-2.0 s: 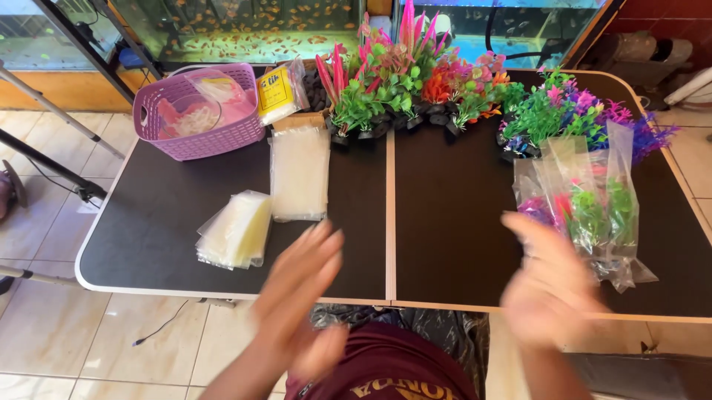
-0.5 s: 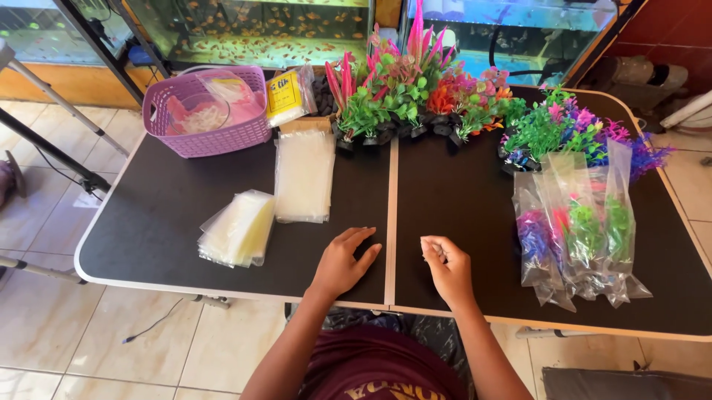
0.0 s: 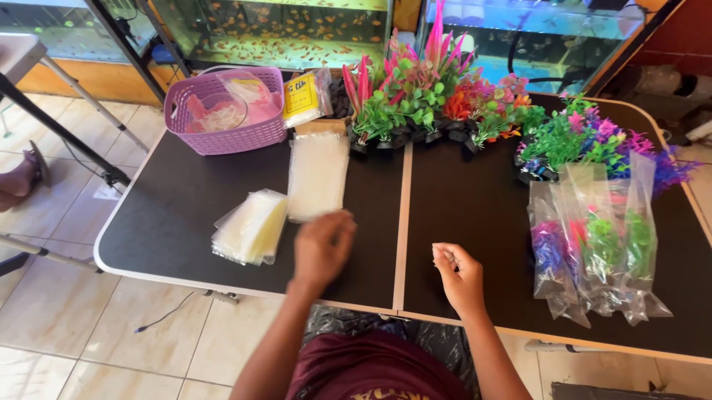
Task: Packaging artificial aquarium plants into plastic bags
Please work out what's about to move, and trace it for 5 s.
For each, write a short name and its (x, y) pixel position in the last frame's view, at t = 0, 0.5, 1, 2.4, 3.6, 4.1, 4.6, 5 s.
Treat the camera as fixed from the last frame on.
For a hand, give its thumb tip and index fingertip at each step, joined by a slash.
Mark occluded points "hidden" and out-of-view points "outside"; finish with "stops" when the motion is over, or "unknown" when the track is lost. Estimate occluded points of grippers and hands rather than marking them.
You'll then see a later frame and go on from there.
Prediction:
empty clear plastic bag: hidden (253, 217) (266, 198) (413, 231) (385, 237) (385, 238) (391, 227) (415, 220)
left hand: (348, 228)/(349, 219) (273, 206)/(268, 210) (268, 188)/(279, 180) (385, 223)/(366, 216) (362, 215)/(371, 212) (358, 214)/(362, 209) (381, 226)/(337, 198) (418, 270)/(410, 228)
right hand: (436, 253)/(434, 248) (434, 254)/(433, 247) (433, 253)/(432, 246) (443, 254)/(437, 248) (422, 263)/(421, 252) (422, 263)/(418, 256) (432, 255)/(429, 254) (444, 250)/(443, 246)

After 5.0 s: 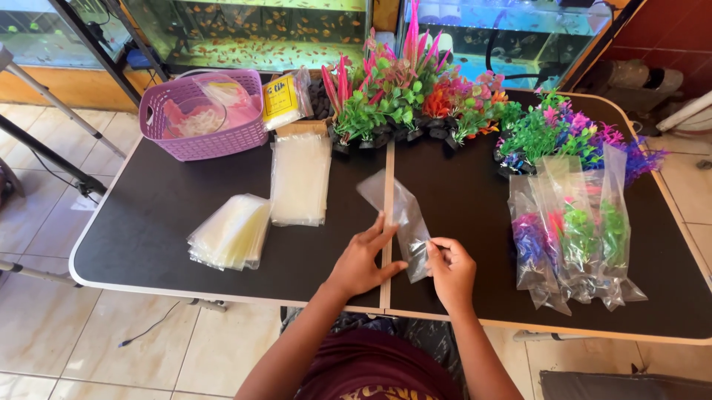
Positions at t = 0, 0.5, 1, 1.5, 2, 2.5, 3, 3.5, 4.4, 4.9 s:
empty clear plastic bag: (400, 217) (388, 222) (401, 214) (406, 212) (401, 212) (389, 215) (386, 216) (390, 215) (378, 211) (382, 210)
left hand: (405, 266)/(395, 224) (409, 289)/(407, 248) (403, 277)/(405, 253) (399, 259)/(401, 257) (396, 261)/(399, 257) (401, 262)/(399, 260) (402, 266)/(401, 264) (399, 262)/(399, 260) (394, 251)/(393, 251) (395, 251)/(393, 250)
right hand: (430, 245)/(430, 241) (417, 253)/(412, 244) (411, 260)/(417, 237) (407, 261)/(414, 242) (415, 262)/(412, 255) (410, 261)/(410, 253) (411, 261)/(409, 250) (408, 263)/(408, 250) (401, 264)/(401, 258) (392, 273)/(388, 263)

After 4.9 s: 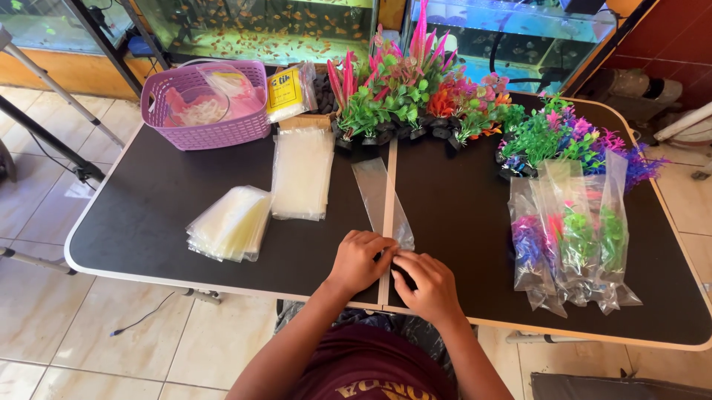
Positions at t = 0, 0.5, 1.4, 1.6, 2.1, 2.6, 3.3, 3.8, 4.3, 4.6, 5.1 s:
empty clear plastic bag: (384, 207) (384, 208) (386, 208) (384, 207) (368, 210) (387, 212) (370, 222) (369, 224) (364, 221) (368, 221) (372, 228)
left hand: (394, 248)/(393, 247) (395, 250)/(393, 248) (390, 242)/(388, 242) (393, 244)/(390, 245) (402, 255)/(397, 255) (406, 270)/(397, 260) (368, 222)/(361, 214) (349, 208)/(350, 202) (341, 206)/(345, 199) (349, 209)/(351, 199) (351, 209)/(348, 208)
right hand: (392, 270)/(388, 259) (393, 270)/(392, 257) (387, 270)/(391, 256) (388, 270)/(392, 259) (392, 270)/(399, 271) (394, 268)/(396, 232) (395, 265)/(390, 258) (392, 269)/(392, 267) (391, 273)/(397, 270) (390, 277)/(401, 277) (395, 274)/(405, 277)

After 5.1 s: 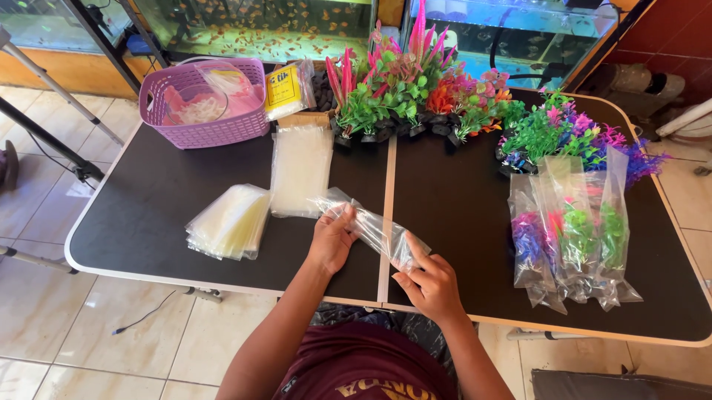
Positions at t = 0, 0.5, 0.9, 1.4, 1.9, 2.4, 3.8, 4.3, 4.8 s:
empty clear plastic bag: (373, 228) (375, 228) (375, 225) (379, 217) (377, 212) (380, 219) stops
bagged pink and blue plant: hidden hidden hidden hidden hidden hidden hidden (640, 242) (636, 255)
left hand: (351, 208)/(348, 207) (341, 205)/(344, 199) (342, 208)/(342, 196) (381, 230)/(339, 195) (400, 253)/(402, 231) (395, 252)/(397, 236) stops
right hand: (395, 274)/(406, 276) (398, 271)/(400, 270) (400, 269)/(407, 277) (401, 261)/(406, 246) (396, 266)/(404, 258) (527, 249)/(540, 252) (602, 255)/(624, 247) (653, 273)/(652, 250) (654, 260)/(654, 247)

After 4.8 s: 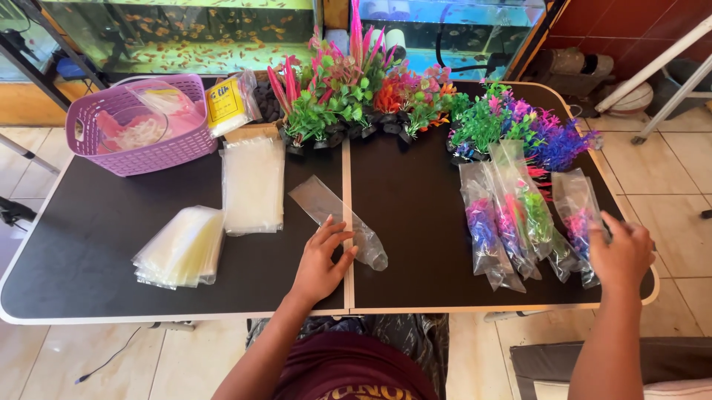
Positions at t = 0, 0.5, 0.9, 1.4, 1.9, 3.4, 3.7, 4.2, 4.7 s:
bagged green plant: (553, 239) (553, 239) (547, 229) (592, 223) (615, 220) (639, 223) stops
bagged green plant with pink tips: (532, 209) (532, 209) (532, 209) (532, 209) (532, 209) (532, 209) (532, 209) (539, 209) (622, 227)
right hand: (597, 227)/(596, 215) (593, 234)/(588, 215) (547, 259)/(558, 232) (616, 268)/(615, 244) (624, 238)/(638, 233) (483, 259)/(503, 241) (510, 252)/(530, 232) (534, 241)/(559, 224) (619, 266)/(641, 246)

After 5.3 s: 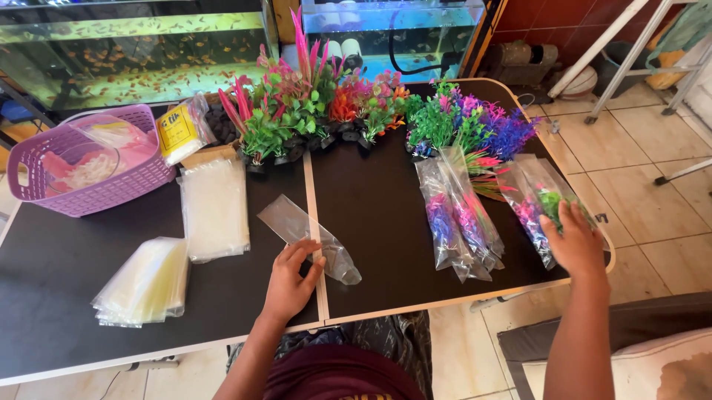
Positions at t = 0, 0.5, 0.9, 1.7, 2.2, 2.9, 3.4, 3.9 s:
bagged green plant with pink tips: (554, 204) (569, 207) stops
bagged pink and green spiky plant: (472, 206) (467, 205) (547, 185) (536, 201) stops
bagged pink and blue plant: (467, 220) (467, 220) (467, 220) (467, 220) (467, 220) (527, 214) (510, 220) (515, 226)
right hand: (546, 215)/(564, 199) (461, 237)/(475, 208) (551, 218)/(559, 193) (540, 222)/(548, 201) (495, 208)/(507, 188) (519, 233)/(539, 222) (471, 236)/(495, 214) (466, 251)/(465, 236)

